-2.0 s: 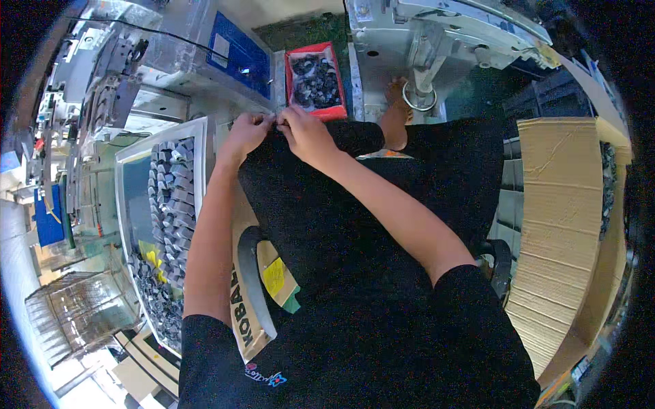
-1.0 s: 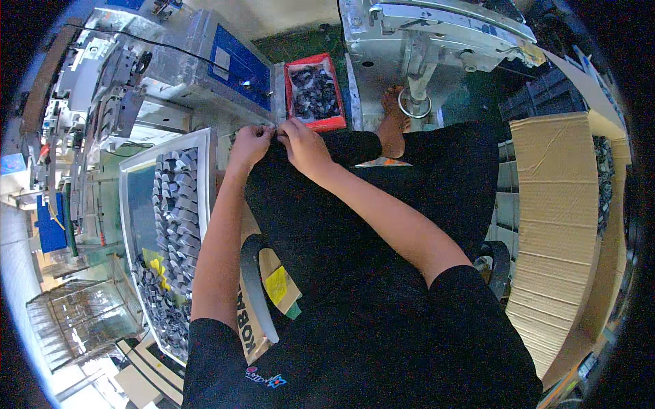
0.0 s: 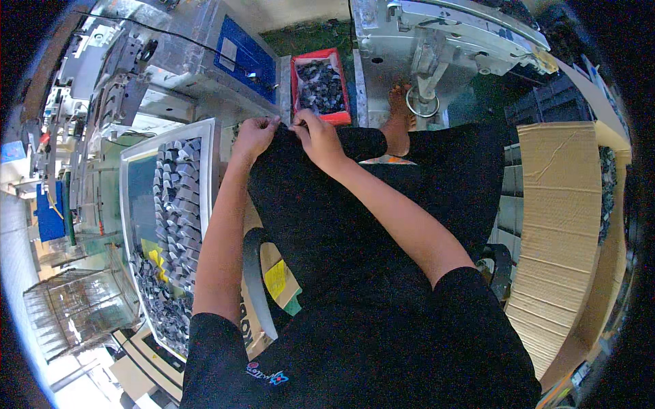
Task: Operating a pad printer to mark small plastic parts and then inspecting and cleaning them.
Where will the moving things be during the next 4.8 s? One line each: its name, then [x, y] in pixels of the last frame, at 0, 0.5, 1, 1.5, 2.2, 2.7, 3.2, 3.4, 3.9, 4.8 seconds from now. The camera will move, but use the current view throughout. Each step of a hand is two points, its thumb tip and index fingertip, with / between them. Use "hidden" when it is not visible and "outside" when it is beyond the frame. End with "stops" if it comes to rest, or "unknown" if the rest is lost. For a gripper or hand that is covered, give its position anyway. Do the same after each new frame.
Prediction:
right hand: [293, 127]/[298, 121] [294, 136]/[286, 128] [289, 136]/[289, 125] [296, 125]/[297, 119] [291, 133]/[289, 127] stops

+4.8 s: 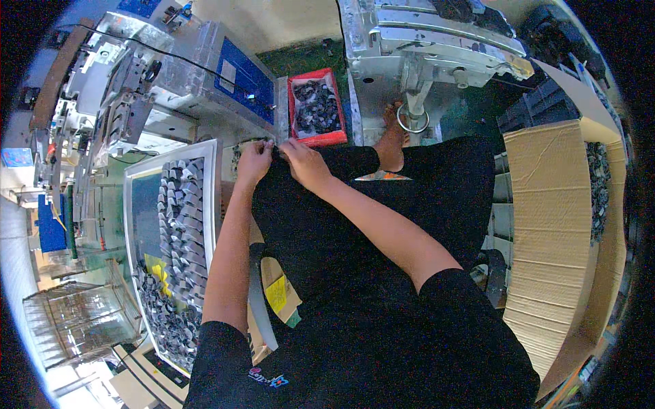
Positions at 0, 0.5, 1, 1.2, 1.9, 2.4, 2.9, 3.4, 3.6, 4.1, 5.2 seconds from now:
left hand: [270, 141]/[267, 145] [274, 141]/[267, 146] [272, 141]/[268, 148] [271, 142]/[268, 147] [264, 140]/[259, 143] [278, 129]/[278, 134] [285, 118]/[285, 122] [283, 119]/[283, 122] [282, 126]/[281, 127] [278, 125]/[276, 128] [464, 5]/outside
right hand: [289, 156]/[283, 148] [290, 152]/[289, 146] [283, 151]/[285, 146] [283, 151]/[288, 146] [369, 141]/[371, 138] [404, 155]/[412, 152] [380, 152]/[379, 110] [595, 138]/[594, 135] [581, 172]/[581, 154] [577, 168]/[578, 155] [535, 37]/[536, 16]

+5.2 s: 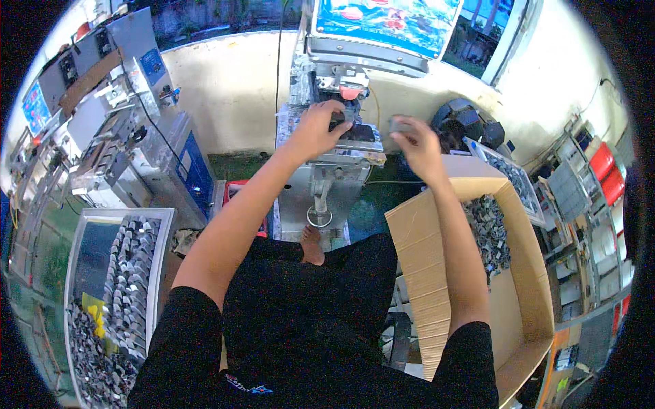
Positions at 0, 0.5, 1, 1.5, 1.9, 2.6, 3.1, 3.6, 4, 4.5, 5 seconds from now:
small gray plastic button cap: [337, 120] [218, 246] [153, 280] [140, 294] [145, 294] hidden hidden hidden hidden hidden hidden
small gray plastic button cap: [396, 127] [353, 121] hidden hidden hidden hidden [338, 126] stops
small gray plastic button cap: hidden hidden hidden hidden hidden hidden hidden hidden hidden [483, 172] [385, 124]
left hand: [348, 126]/[343, 112] [214, 263]/[222, 225] [157, 303]/[154, 255] [145, 318]/[146, 268] [145, 320]/[152, 264] [221, 226]/[209, 211] [216, 235]/[203, 232] [202, 245]/[196, 233] [208, 252]/[194, 248] [271, 184]/[265, 178] [351, 131]/[341, 117]
right hand: [395, 135]/[396, 120] [357, 126]/[355, 117] [367, 122]/[363, 114] [368, 124]/[367, 112] [371, 129]/[375, 123] [380, 137]/[384, 126] [467, 211]/[465, 212] [456, 213]/[454, 213] [455, 212]/[457, 209] [485, 168]/[488, 160] [391, 127]/[393, 122]

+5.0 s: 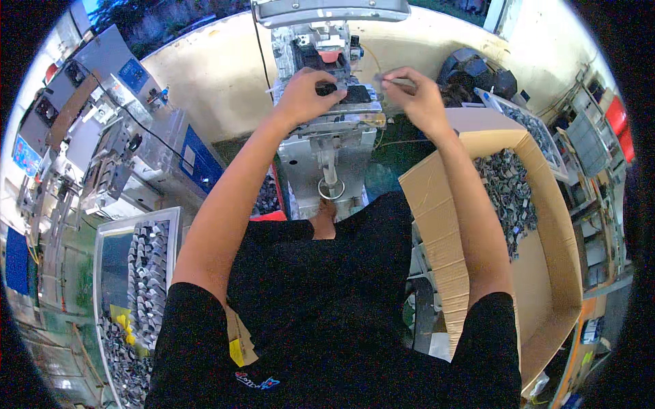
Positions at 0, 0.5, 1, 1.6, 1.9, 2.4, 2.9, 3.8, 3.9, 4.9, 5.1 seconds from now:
small gray plastic button cap: [326, 89] [285, 165] [216, 249] [201, 275] [183, 250] [114, 312] [136, 327] [142, 323] hidden hidden hidden
small gray plastic button cap: [380, 82] [345, 88] [327, 93] stops
left hand: [344, 95]/[331, 82] [281, 180]/[279, 149] [215, 268]/[207, 229] [195, 296]/[191, 249] [189, 272]/[168, 234] [118, 314]/[109, 312] [141, 329]/[132, 324] [145, 321]/[136, 319] [139, 307]/[130, 302] [297, 246]/[286, 242] [310, 259]/[287, 239]
right hand: [387, 84]/[388, 78] [348, 89]/[349, 82] [337, 102]/[345, 90] [349, 134]/[354, 105] [358, 126]/[365, 102] [360, 124]/[370, 102] [362, 123]/[371, 101] [419, 102]/[421, 90] [477, 87]/[480, 86] [480, 167]/[479, 171] [480, 166]/[480, 169]

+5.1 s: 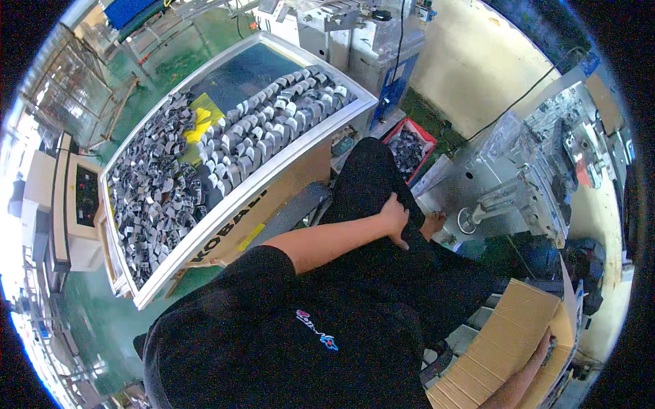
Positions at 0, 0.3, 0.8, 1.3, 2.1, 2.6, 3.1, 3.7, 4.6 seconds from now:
small gray plastic button cap: hidden hidden [562, 190] [554, 183] [432, 120] [213, 153] [210, 170] [217, 178] hidden
small gray plastic button cap: hidden hidden hidden [577, 320] [566, 198] hidden hidden hidden hidden
left hand: [404, 246]/[403, 213] [399, 243]/[395, 224] [530, 211]/[530, 202] [559, 200]/[557, 182] [427, 124]/[427, 103] [211, 158]/[213, 139] [208, 180]/[205, 163] [219, 187]/[214, 169] [295, 135]/[298, 118]
right hand: [535, 326]/[531, 327] [541, 326]/[539, 327] [547, 321]/[552, 318] [576, 316]/[578, 314] [565, 202]/[569, 198] unknown

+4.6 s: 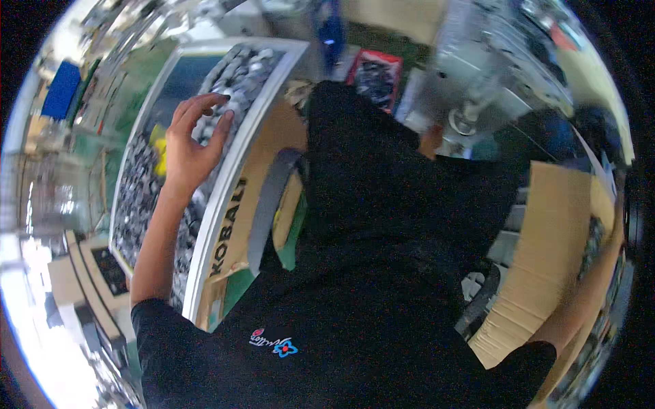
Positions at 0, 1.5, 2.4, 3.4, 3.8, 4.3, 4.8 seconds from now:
small gray plastic button cap: hidden [527, 42] [528, 30] [217, 56] [192, 94] [219, 82] [231, 83]
small gray plastic button cap: hidden [591, 234] [550, 58] hidden hidden hidden hidden
left hand: [227, 118]/[222, 101] [538, 53]/[533, 40] [537, 33]/[522, 20] [218, 59]/[212, 52] [194, 99]/[183, 91] [226, 83]/[213, 78] [237, 85]/[226, 79]
right hand: [616, 182]/[617, 186] [589, 232]/[593, 232] [553, 62]/[553, 59] [607, 189]/[606, 183] [600, 181]/[600, 177] stops

